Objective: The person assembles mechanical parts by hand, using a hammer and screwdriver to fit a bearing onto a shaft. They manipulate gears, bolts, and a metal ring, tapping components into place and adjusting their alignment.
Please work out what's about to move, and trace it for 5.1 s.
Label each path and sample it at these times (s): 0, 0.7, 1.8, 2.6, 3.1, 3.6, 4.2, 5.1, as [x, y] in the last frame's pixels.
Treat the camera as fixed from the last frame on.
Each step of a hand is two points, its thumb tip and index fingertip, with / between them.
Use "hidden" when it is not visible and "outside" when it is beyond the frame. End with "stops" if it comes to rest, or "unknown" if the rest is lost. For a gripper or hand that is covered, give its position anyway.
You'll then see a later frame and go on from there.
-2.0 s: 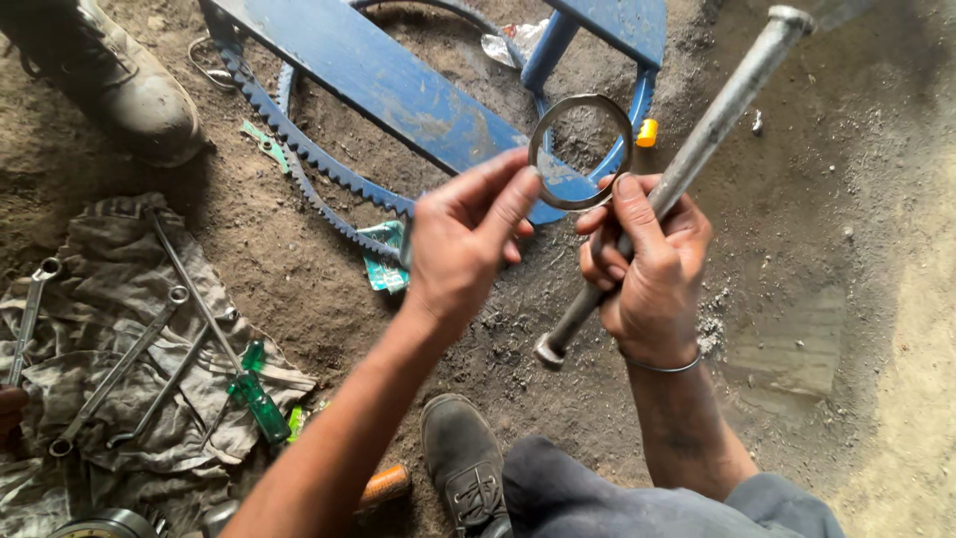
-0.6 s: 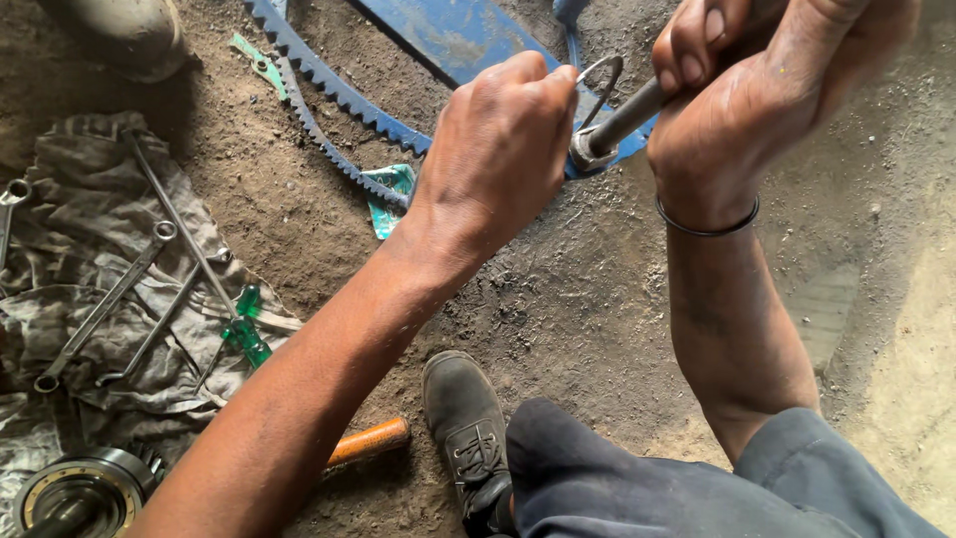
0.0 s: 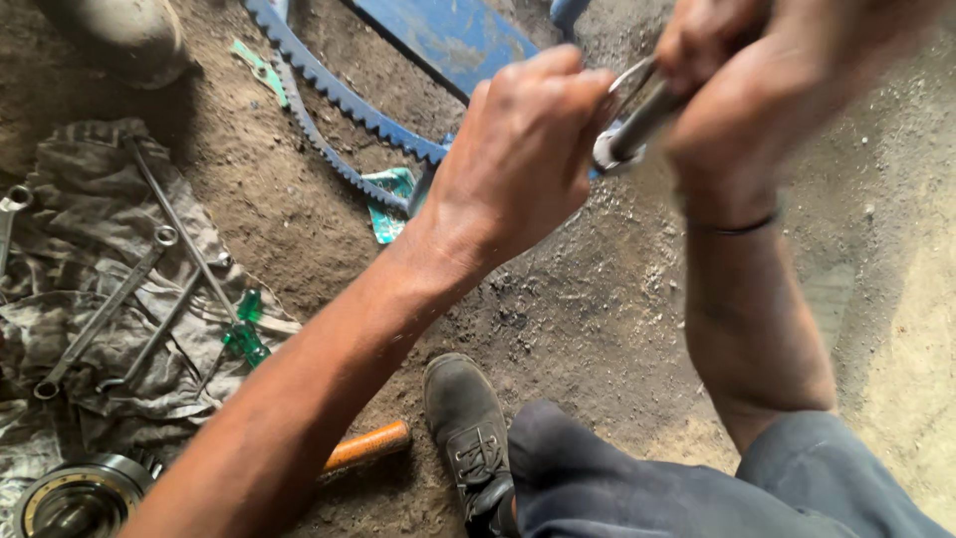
thin metal ring: [627, 90] [605, 111] [680, 61] [603, 118] [614, 111] [598, 116] [604, 112] [593, 123]
long steel bolt: [710, 60] [862, 83] [777, 78] [805, 94] [715, 88] [735, 88] [696, 90] [788, 125]
left hand: [587, 121]/[586, 121] [577, 111]/[567, 123] [628, 97]/[618, 114] [583, 109]/[573, 123] [593, 120]/[586, 124] [582, 106]/[565, 116] [582, 121]/[579, 111] [572, 113]/[566, 114]
right hand: outside/[744, 29] outside/[841, 89] [920, 12]/[820, 30] [954, 76]/[819, 67] [840, 24]/[767, 31] [826, 52]/[745, 47] [797, 43]/[737, 52] [874, 118]/[790, 97]

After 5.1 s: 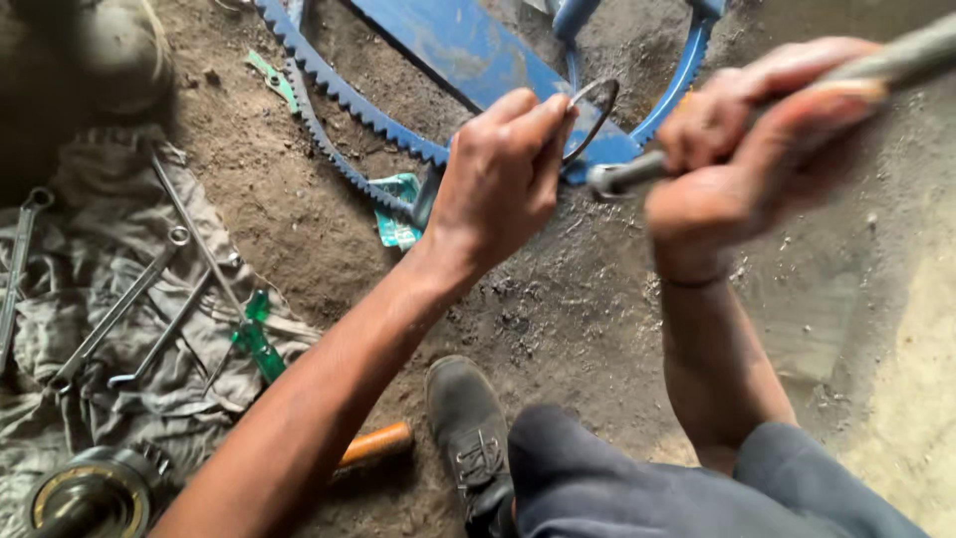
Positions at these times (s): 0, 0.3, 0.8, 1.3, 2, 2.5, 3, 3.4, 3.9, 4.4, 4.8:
thin metal ring: [589, 120] [594, 119] [586, 147] [583, 118] [576, 103] [584, 98] [602, 99] [585, 101] [596, 108] [603, 104] [641, 65]
long steel bolt: [769, 117] [755, 134] [693, 144] [702, 130] [777, 86] [689, 71] [678, 80] [702, 63] [725, 91] [686, 83] [734, 80]
left hand: [569, 110]/[563, 112] [560, 108]/[579, 108] [560, 117]/[572, 112] [555, 132]/[567, 140] [563, 82]/[539, 105] [565, 96]/[551, 101] [592, 111]/[576, 119] [584, 86]/[569, 91] [576, 107]/[563, 111] [577, 119]/[570, 112] [591, 111]/[589, 102]
right hand: [847, 107]/[772, 91] [727, 89]/[699, 114] [657, 134]/[636, 160] [642, 138]/[631, 153] outside/[797, 56] [808, 30]/[711, 49] outside/[712, 41] [790, 25]/[697, 61] [860, 51]/[731, 69] [778, 41]/[694, 60] [837, 16]/[732, 68]

